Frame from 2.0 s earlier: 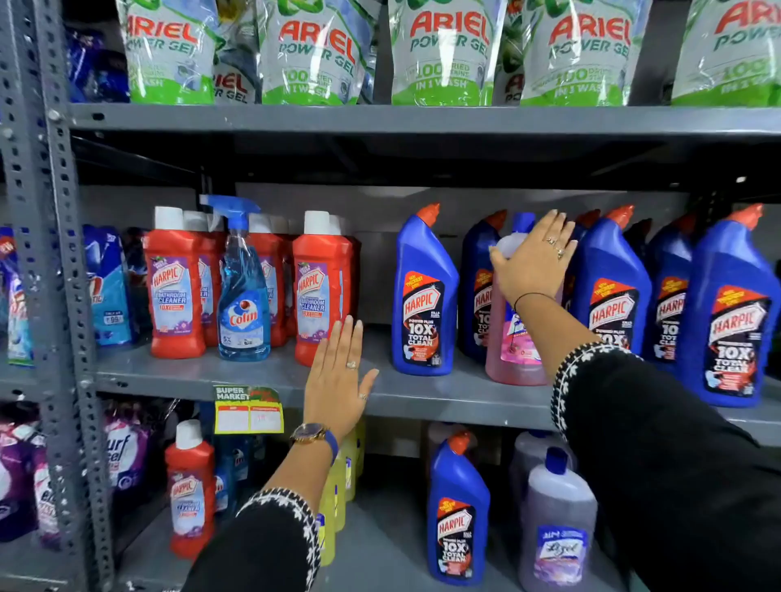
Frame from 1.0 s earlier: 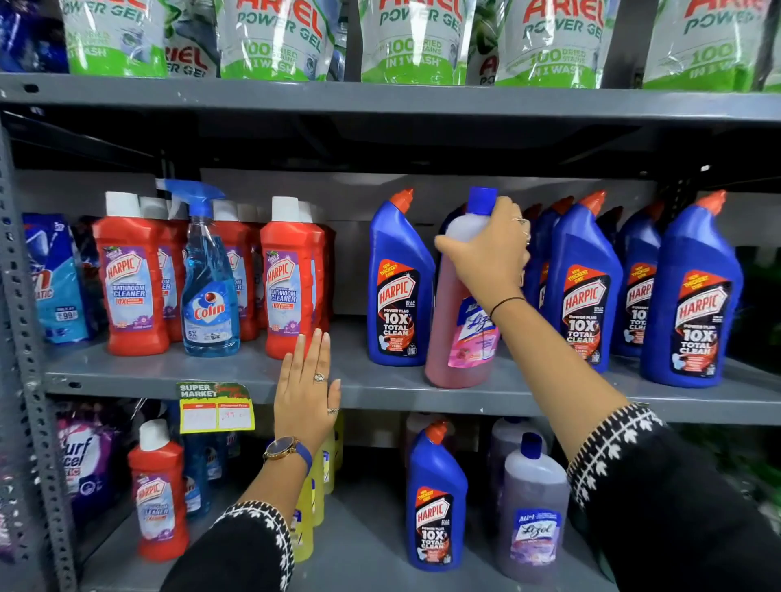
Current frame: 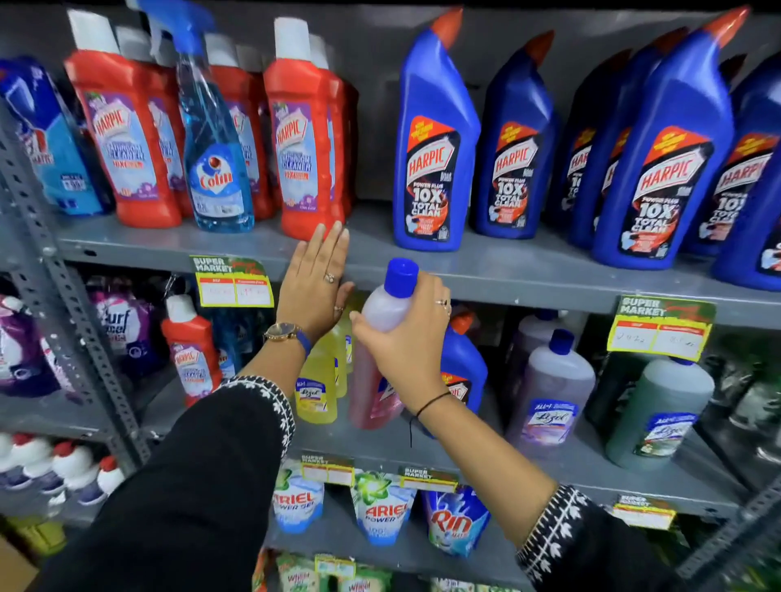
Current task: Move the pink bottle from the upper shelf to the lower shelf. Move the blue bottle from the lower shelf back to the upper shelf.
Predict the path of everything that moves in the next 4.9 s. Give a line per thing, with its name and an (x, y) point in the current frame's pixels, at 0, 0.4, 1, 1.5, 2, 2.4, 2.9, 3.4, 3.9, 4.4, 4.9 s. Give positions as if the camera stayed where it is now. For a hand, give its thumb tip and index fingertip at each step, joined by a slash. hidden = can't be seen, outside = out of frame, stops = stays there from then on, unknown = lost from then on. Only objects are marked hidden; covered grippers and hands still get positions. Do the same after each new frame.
pink Lizol bottle with blue cap: (384, 352) (383, 389) (379, 380) (385, 383) stops
blue Harpic bottle with orange cap: (460, 372) (460, 372) (460, 372) (460, 372) (450, 376) (444, 382) (443, 364) (481, 273) (548, 131) (542, 161) (550, 154)
right hand: (353, 312)/(397, 289) (356, 360)/(391, 338) (353, 345)/(388, 333) (362, 343)/(403, 317) (429, 333)/(461, 337) (433, 344)/(461, 349) (433, 305)/(458, 301) (479, 158)/(499, 168) outside (517, 42)/(563, 51) (486, 217)/(603, 169)

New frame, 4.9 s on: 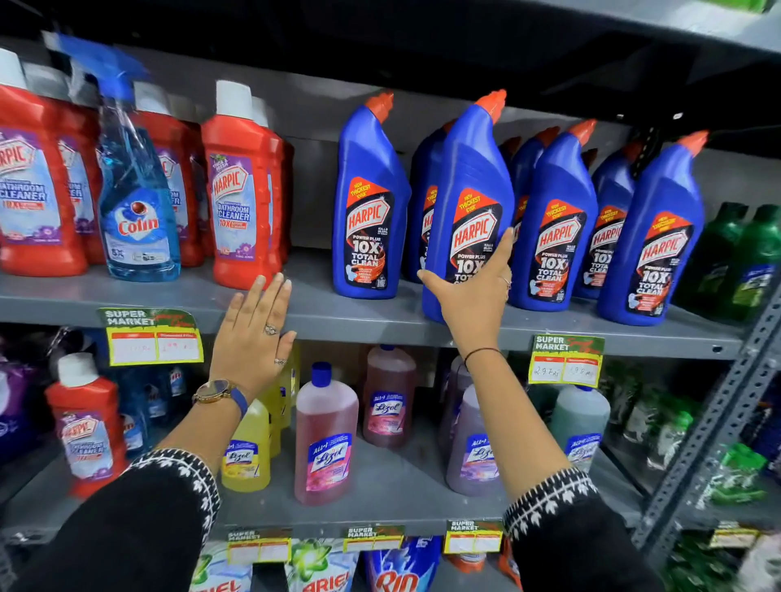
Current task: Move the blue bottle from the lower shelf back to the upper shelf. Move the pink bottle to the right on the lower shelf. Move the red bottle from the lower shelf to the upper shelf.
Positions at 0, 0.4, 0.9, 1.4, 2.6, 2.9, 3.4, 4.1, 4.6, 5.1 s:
pink Lizol bottle with blue cap: (325, 438) (325, 438) (325, 438) (325, 438) (359, 425) (392, 423) (392, 422) (388, 428) stops
blue Harpic bottle with orange cap: (470, 217) (464, 213) (464, 212) (458, 233) stops
left hand: (289, 323)/(284, 278) (289, 325)/(284, 278) (290, 324)/(284, 279) (289, 325)/(284, 278) (292, 320)/(284, 277) (292, 320)/(285, 277) (288, 320)/(283, 277) (148, 297)/(132, 242) outside outside
right hand: (420, 268)/(511, 231) (415, 258)/(502, 224) (415, 260)/(502, 225) (430, 309)/(486, 287) (331, 414)/(377, 379) (367, 413)/(410, 382) (366, 416)/(412, 380) (243, 407)/(289, 369) (62, 420)/(136, 379) (64, 462)/(98, 434)

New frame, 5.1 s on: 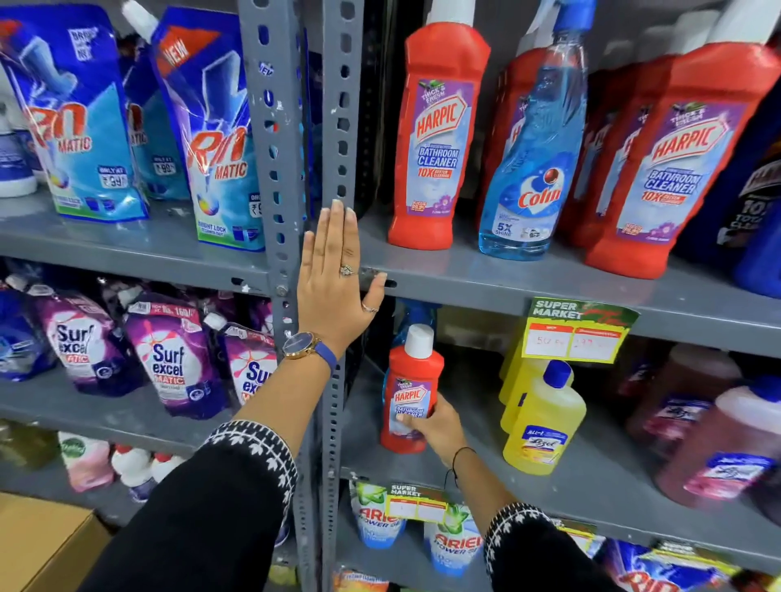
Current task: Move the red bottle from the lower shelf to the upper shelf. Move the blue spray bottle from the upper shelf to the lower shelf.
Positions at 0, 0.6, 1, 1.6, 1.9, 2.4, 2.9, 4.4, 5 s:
red Harpic bottle with white cap: (410, 393) (413, 381) (414, 376) (428, 130) (443, 113) (442, 137) stops
blue Colin spray bottle: (537, 151) (537, 151) (537, 151) (537, 151) (537, 151) (537, 151) (543, 139) (530, 227) (421, 383)
right hand: (393, 420)/(410, 397) (395, 415)/(411, 387) (398, 420)/(412, 382) (412, 180)/(437, 162) (430, 141)/(449, 138) (433, 158)/(448, 156) (488, 159)/(580, 156) (415, 277)/(555, 257) (373, 414)/(443, 381)

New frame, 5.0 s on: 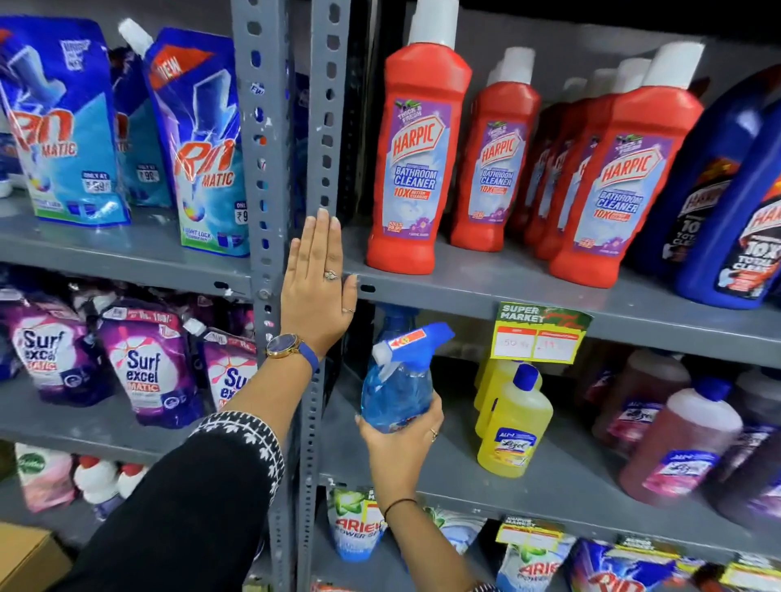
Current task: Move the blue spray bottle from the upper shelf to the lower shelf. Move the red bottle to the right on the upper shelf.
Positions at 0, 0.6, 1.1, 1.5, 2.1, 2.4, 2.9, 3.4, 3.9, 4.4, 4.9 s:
red Harpic bottle with white cap: (416, 153) (416, 153) (416, 153) (416, 153) (416, 153) (416, 153) (418, 152) (442, 142) (502, 144) (503, 152) (503, 161)
blue Colin spray bottle: (398, 385) (385, 383) (382, 384) (381, 386) (377, 400) stops
right hand: (352, 417)/(419, 384) (349, 420)/(411, 402) (344, 420)/(409, 406) (345, 421)/(408, 406) (383, 397)/(413, 373) (372, 256)/(429, 229) (362, 195)/(466, 151) (384, 189)/(485, 141) (449, 186)/(544, 137) unknown

